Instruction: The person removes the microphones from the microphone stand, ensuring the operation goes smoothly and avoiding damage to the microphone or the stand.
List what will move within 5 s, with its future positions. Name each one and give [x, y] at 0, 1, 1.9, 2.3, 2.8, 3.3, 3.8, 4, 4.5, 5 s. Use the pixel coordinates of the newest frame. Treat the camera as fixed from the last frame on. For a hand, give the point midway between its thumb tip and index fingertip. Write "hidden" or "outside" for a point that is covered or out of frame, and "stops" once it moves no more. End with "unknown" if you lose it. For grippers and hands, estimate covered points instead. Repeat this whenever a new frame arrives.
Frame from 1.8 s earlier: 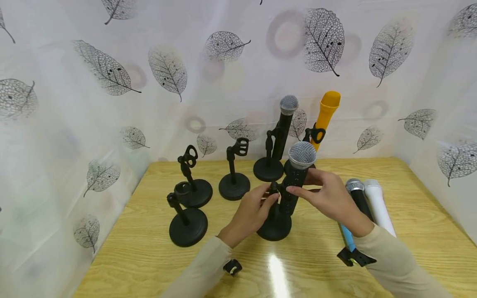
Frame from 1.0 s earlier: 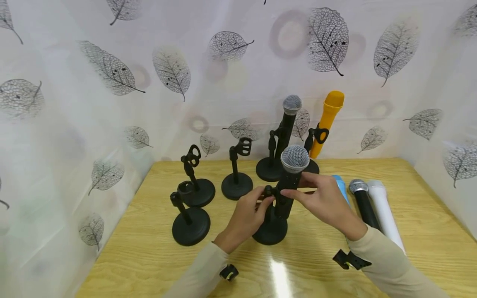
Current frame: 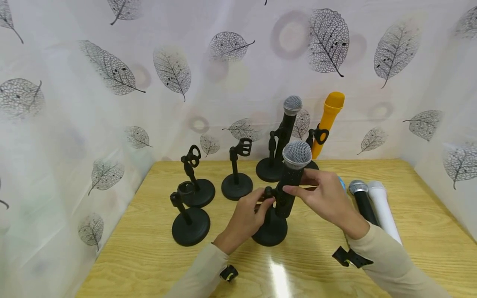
speckled black microphone with silver head: [291, 179] [295, 172] [298, 167] [299, 166] [300, 164] [302, 161] [306, 158] [307, 157] [309, 155] [312, 152]
right hand: [287, 187] [290, 180] [292, 174] [295, 172] [296, 171] [297, 166] [301, 162] [302, 161] [305, 160] [308, 157]

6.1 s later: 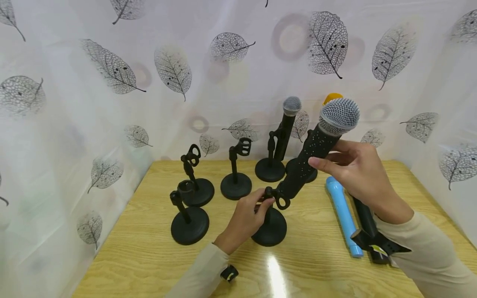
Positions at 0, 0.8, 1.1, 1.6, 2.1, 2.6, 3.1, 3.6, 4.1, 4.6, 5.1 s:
speckled black microphone with silver head: [316, 149] [362, 115] [352, 135] [327, 161] [321, 180] [324, 197] [326, 207] [332, 209] [336, 210] [339, 211] [342, 211]
black microphone stand with ring clip: [269, 220] [269, 219] [266, 219] [250, 215] [240, 214] [234, 213] [231, 212] stops
left hand: [275, 200] [275, 200] [269, 198] [250, 194] [239, 192] [232, 193] [227, 193] stops
right hand: [311, 156] [345, 126] [338, 139] [325, 157] [320, 169] [321, 182] [321, 196] [329, 203] [334, 202] stops

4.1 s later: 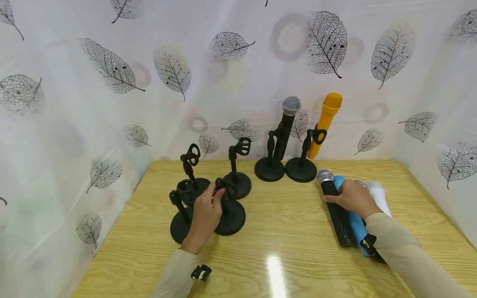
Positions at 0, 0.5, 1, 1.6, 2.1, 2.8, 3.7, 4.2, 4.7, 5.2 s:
speckled black microphone with silver head: [335, 209] [340, 210] [344, 210] [349, 204] stops
left hand: [224, 190] [224, 190] [225, 189] [219, 206] [258, 215] [279, 175] [271, 150] [266, 146] [271, 144] [272, 145]
right hand: [333, 201] [334, 200] [336, 200] [338, 193] [330, 192] [308, 208] [302, 215] [304, 218] stops

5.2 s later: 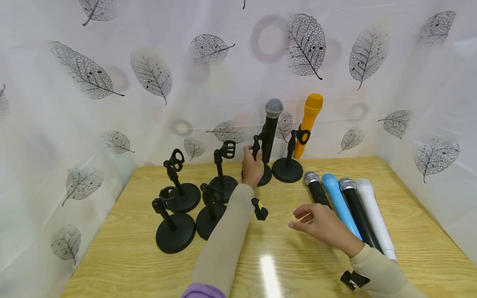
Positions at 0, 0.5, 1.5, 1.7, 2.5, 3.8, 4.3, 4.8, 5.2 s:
plain black microphone with silver head: [269, 131] [271, 135] [283, 155] [284, 159] [284, 172] [276, 184] [274, 183] [274, 182] [276, 179]
black microphone stand with ring clip: [258, 162] [260, 168] [267, 191] [267, 195] [267, 211] [258, 223] stops
left hand: [257, 147] [261, 152] [270, 173] [270, 177] [269, 194] [264, 192] stops
right hand: [291, 222] [290, 222] [290, 205] [291, 198] [288, 175] [276, 183] [273, 183] [273, 184] [275, 179]

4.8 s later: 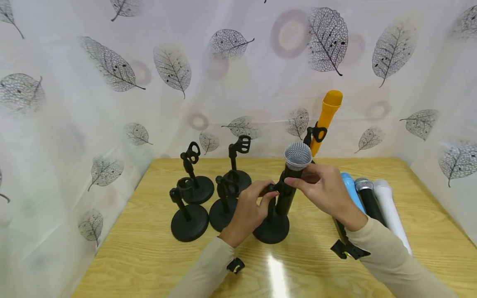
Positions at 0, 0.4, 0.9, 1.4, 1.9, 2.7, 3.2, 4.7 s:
plain black microphone with silver head: [290, 178] [292, 175] [294, 170] [296, 164] [298, 160] [301, 154] [304, 149] [347, 142]
right hand: [289, 180] [291, 175] [293, 170] [294, 162] [296, 158] [300, 151] [304, 146] [349, 135]

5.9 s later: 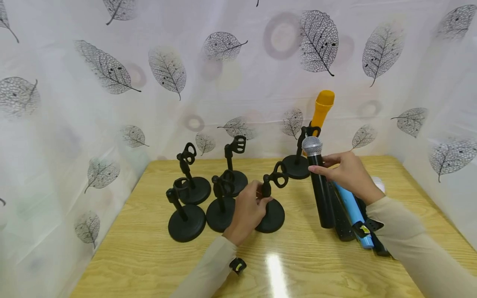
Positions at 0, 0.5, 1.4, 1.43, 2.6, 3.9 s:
plain black microphone with silver head: [319, 182] [318, 196] [321, 205] [321, 205] [326, 208] [324, 209]
black microphone stand with ring clip: [268, 205] [269, 195] [267, 181] [267, 181] [265, 168] [264, 165]
left hand: [270, 193] [271, 184] [268, 169] [268, 169] [265, 157] [265, 162]
right hand: [314, 164] [311, 177] [317, 191] [317, 191] [316, 190] [320, 192]

